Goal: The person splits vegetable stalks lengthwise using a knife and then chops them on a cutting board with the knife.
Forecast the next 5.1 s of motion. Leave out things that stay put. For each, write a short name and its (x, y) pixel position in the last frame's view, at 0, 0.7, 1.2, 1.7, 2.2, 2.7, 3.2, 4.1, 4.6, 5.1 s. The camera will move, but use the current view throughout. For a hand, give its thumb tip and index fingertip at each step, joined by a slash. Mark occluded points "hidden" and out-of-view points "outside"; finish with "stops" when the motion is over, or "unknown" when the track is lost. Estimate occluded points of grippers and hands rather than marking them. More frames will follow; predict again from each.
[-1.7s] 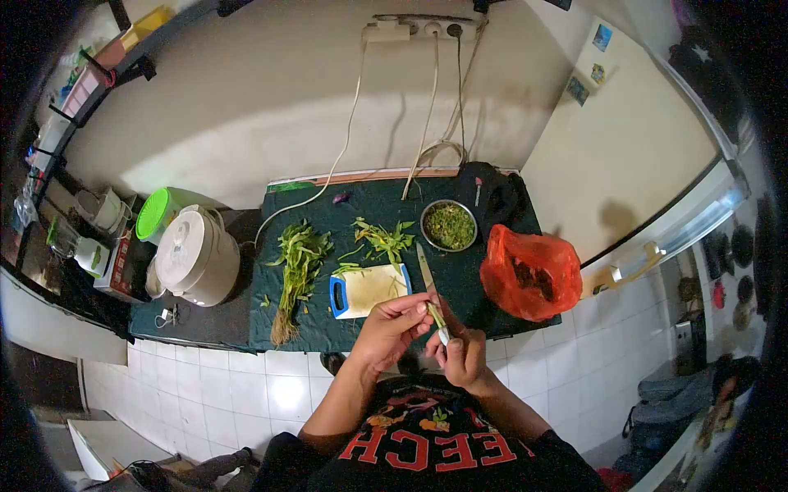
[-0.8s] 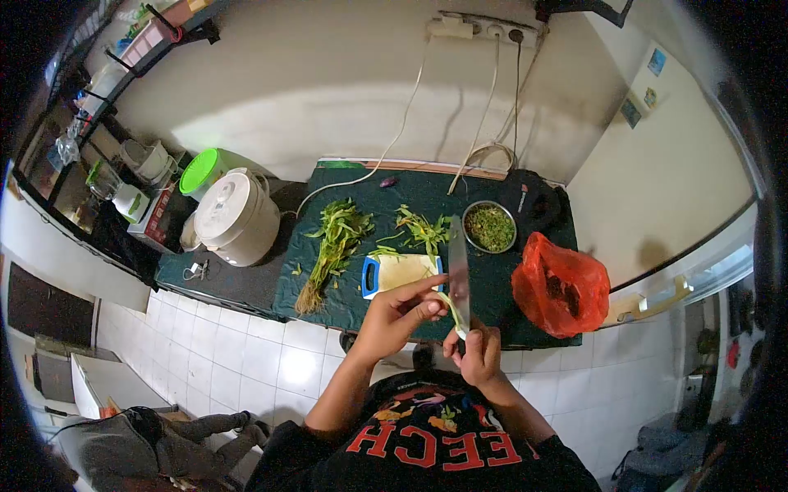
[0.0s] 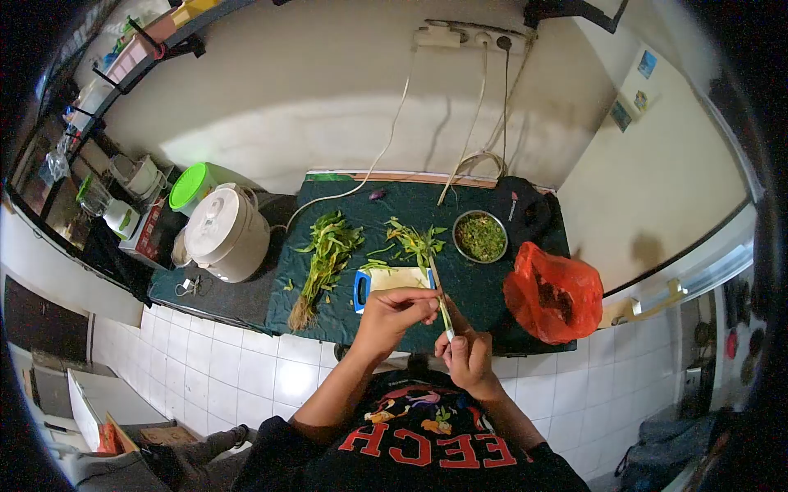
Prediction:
kitchen knife with black handle: (442, 299) (390, 254) (360, 237) (358, 226) (380, 236) (419, 267) (404, 315) (423, 312) (431, 334) (421, 336)
short green vegetable stalk: (446, 316) (391, 275) (371, 260) (360, 255) (370, 265) (390, 286) hidden hidden hidden hidden
small bunch of split green stalks: hidden hidden hidden hidden hidden hidden (416, 291) (416, 291) (409, 285) (383, 280)
left hand: (429, 303)/(434, 299) (379, 265)/(383, 256) (358, 254)/(364, 248) (352, 248)/(357, 247) (367, 262)/(372, 260) (387, 281)/(392, 280) (395, 315)/(410, 311) (385, 286)/(386, 276) (409, 296)/(409, 289) (380, 292)/(385, 286)
right hand: (452, 334)/(442, 345) (397, 296)/(392, 282) (369, 276)/(373, 268) (362, 265)/(361, 281) (387, 273)/(373, 285) (438, 285)/(419, 314) (421, 324)/(416, 354) (420, 339)/(431, 335) (422, 363)/(433, 352) (418, 362)/(430, 355)

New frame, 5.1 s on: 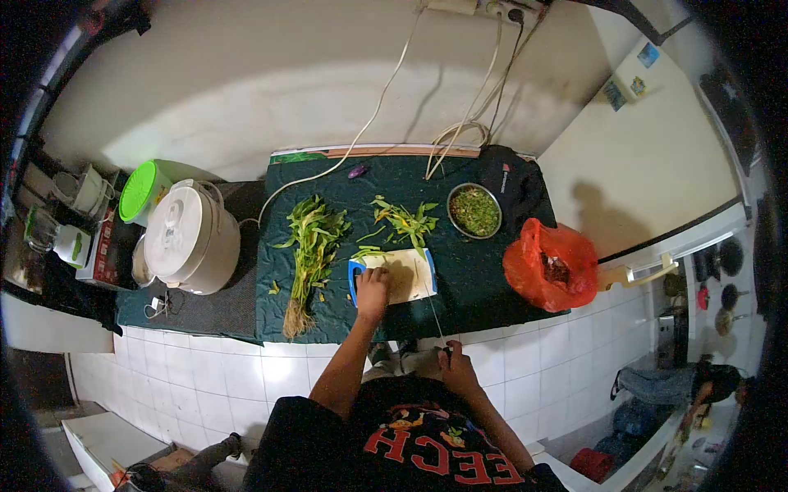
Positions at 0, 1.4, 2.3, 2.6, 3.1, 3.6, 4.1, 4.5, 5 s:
kitchen knife with black handle: (438, 326) (451, 322) (436, 298) (439, 297) (429, 294) (427, 282) stops
left hand: (385, 284)/(388, 276) (370, 275)/(370, 267) (404, 290)/(408, 281) (399, 286)/(402, 279) (402, 284)/(403, 277) (400, 283)/(406, 277) (400, 275)/(400, 273) (401, 278)/(402, 275) (397, 289)/(402, 280)
right hand: (441, 354)/(450, 343) (456, 354)/(462, 353) (440, 322)/(447, 314) (440, 320)/(449, 322) (434, 319)/(442, 321) (430, 307)/(438, 311) (426, 300)/(434, 303) stops

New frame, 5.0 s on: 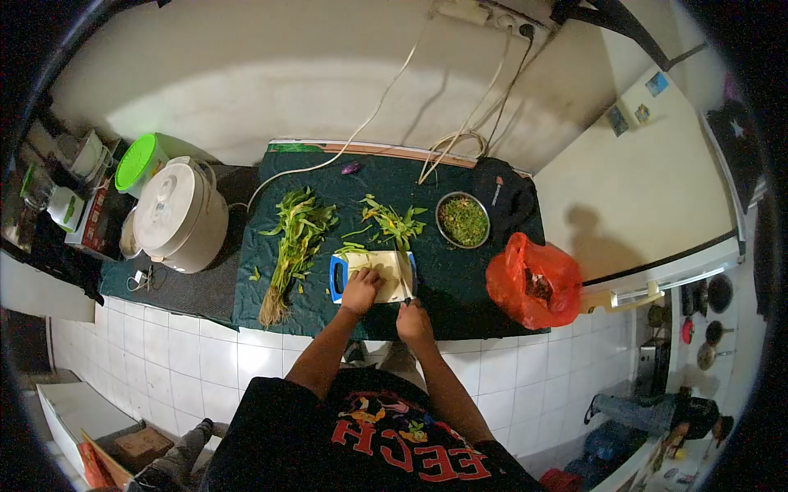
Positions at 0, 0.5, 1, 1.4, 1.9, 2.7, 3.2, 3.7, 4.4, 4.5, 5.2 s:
kitchen knife with black handle: (403, 280) (398, 283) (397, 283) (395, 280) (393, 266) (393, 270) (391, 279) (390, 283) (387, 285) (386, 281) (387, 288)
left hand: (376, 289)/(382, 280) (374, 291)/(380, 283) (374, 291)/(381, 282) (373, 292)/(380, 283) (372, 292)/(380, 284) (376, 287)/(382, 282) (375, 289)/(379, 285) (376, 292)/(382, 287) (374, 290)/(379, 286) (376, 292)/(378, 283) (365, 288)/(364, 286)
right hand: (403, 303)/(411, 309) (399, 309)/(408, 313) (397, 306)/(406, 311) (396, 304)/(402, 309) (390, 293)/(400, 294) (393, 295)/(398, 298) (390, 302)/(394, 310) (390, 306)/(396, 311) (388, 309)/(394, 315) (386, 306)/(392, 313) (388, 324)/(397, 326)

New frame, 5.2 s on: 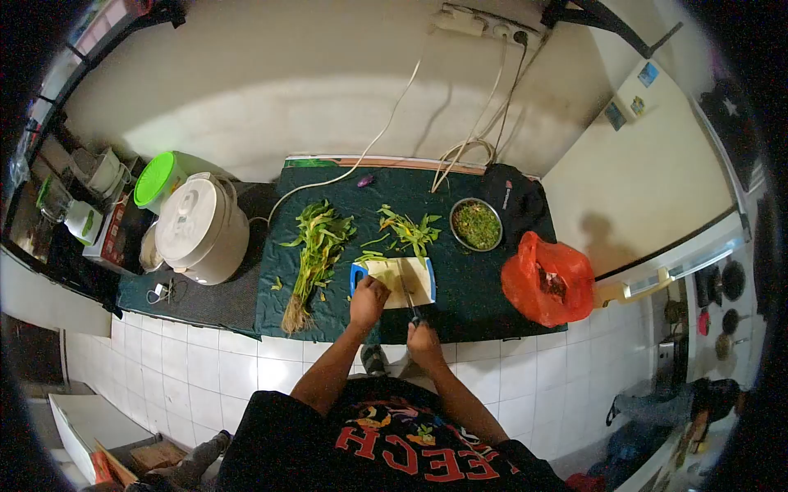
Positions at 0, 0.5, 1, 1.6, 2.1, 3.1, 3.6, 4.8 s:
kitchen knife with black handle: (406, 292) (423, 306) (430, 306) (443, 317) (442, 325) (423, 298) (419, 289) (411, 287)
small bunch of split green stalks: (378, 279) (379, 279) (388, 278) (413, 249) hidden hidden hidden hidden
left hand: (385, 292)/(384, 290) (382, 293)/(379, 285) (397, 294)/(394, 287) (415, 267)/(422, 259) (403, 294)/(404, 289) (401, 294)/(403, 289) (401, 293)/(399, 285) (394, 289)/(389, 285)
right hand: (408, 327)/(417, 329) (425, 330)/(436, 336) (431, 329)/(439, 336) (440, 347)/(449, 348) (444, 352)/(453, 355) (425, 327)/(433, 329) (416, 314)/(427, 313) (409, 316)/(419, 318)

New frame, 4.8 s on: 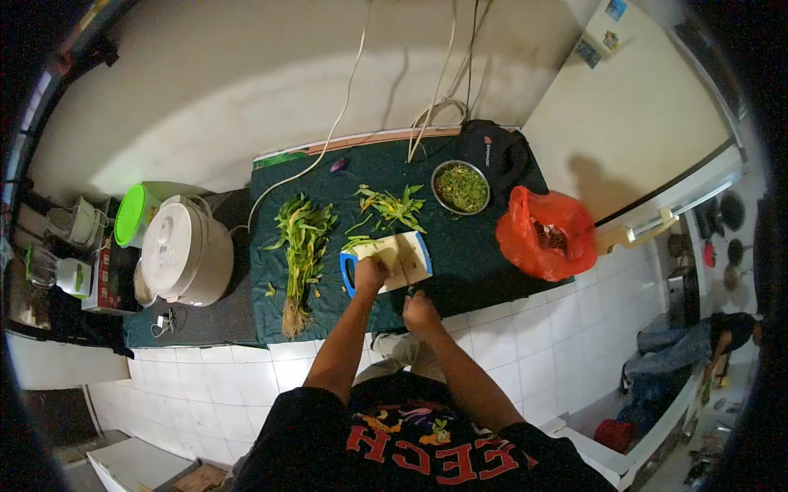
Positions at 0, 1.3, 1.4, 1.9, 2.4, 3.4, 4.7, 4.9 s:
kitchen knife with black handle: (404, 266) (398, 275) (396, 269) (396, 275) (395, 274) (413, 287) (416, 281) (418, 279)
left hand: (387, 270)/(382, 267) (389, 273)/(388, 271) (390, 273)/(389, 271) (387, 290)/(391, 277) (380, 292)/(388, 278) (366, 269)/(363, 263) (393, 273)/(394, 268) (394, 274)/(397, 269)
right hand: (407, 296)/(418, 296) (401, 305)/(411, 304) (399, 300)/(409, 301) (399, 306)/(409, 306) (399, 305)/(409, 307) (417, 320)/(428, 322) (420, 313)/(431, 315) (416, 314)/(428, 313)

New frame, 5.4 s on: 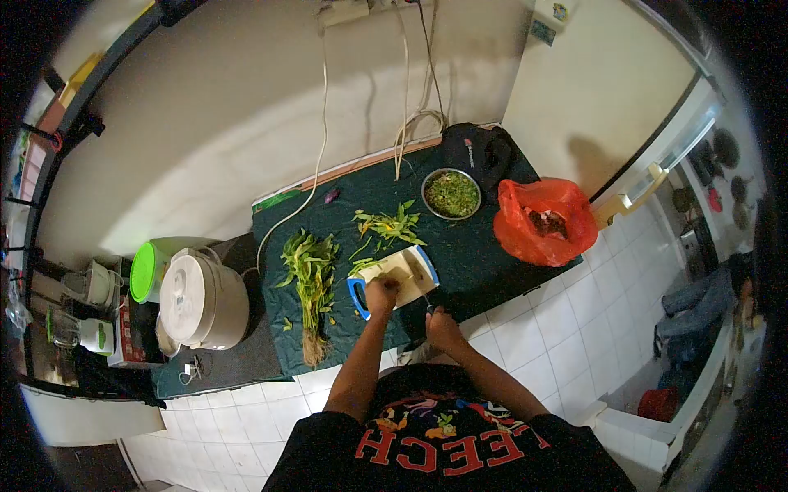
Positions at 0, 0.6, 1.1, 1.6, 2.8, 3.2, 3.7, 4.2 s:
kitchen knife with black handle: (421, 288) (415, 281) (412, 280) (407, 274) (403, 275) (402, 276) (402, 281) (398, 275)
left hand: (395, 287)/(394, 280) (395, 285)/(394, 279) (395, 287)/(393, 282) (398, 288)/(395, 283) (397, 288)/(394, 283) (398, 294)/(397, 288) (399, 303)/(398, 287) (397, 302)/(398, 292)
right hand: (425, 315)/(435, 317) (425, 308)/(434, 311) (422, 305)/(430, 307) (414, 302)/(419, 303) (405, 305)/(415, 304) (405, 305)/(413, 305) (409, 307)/(418, 309) (401, 303)/(411, 305)

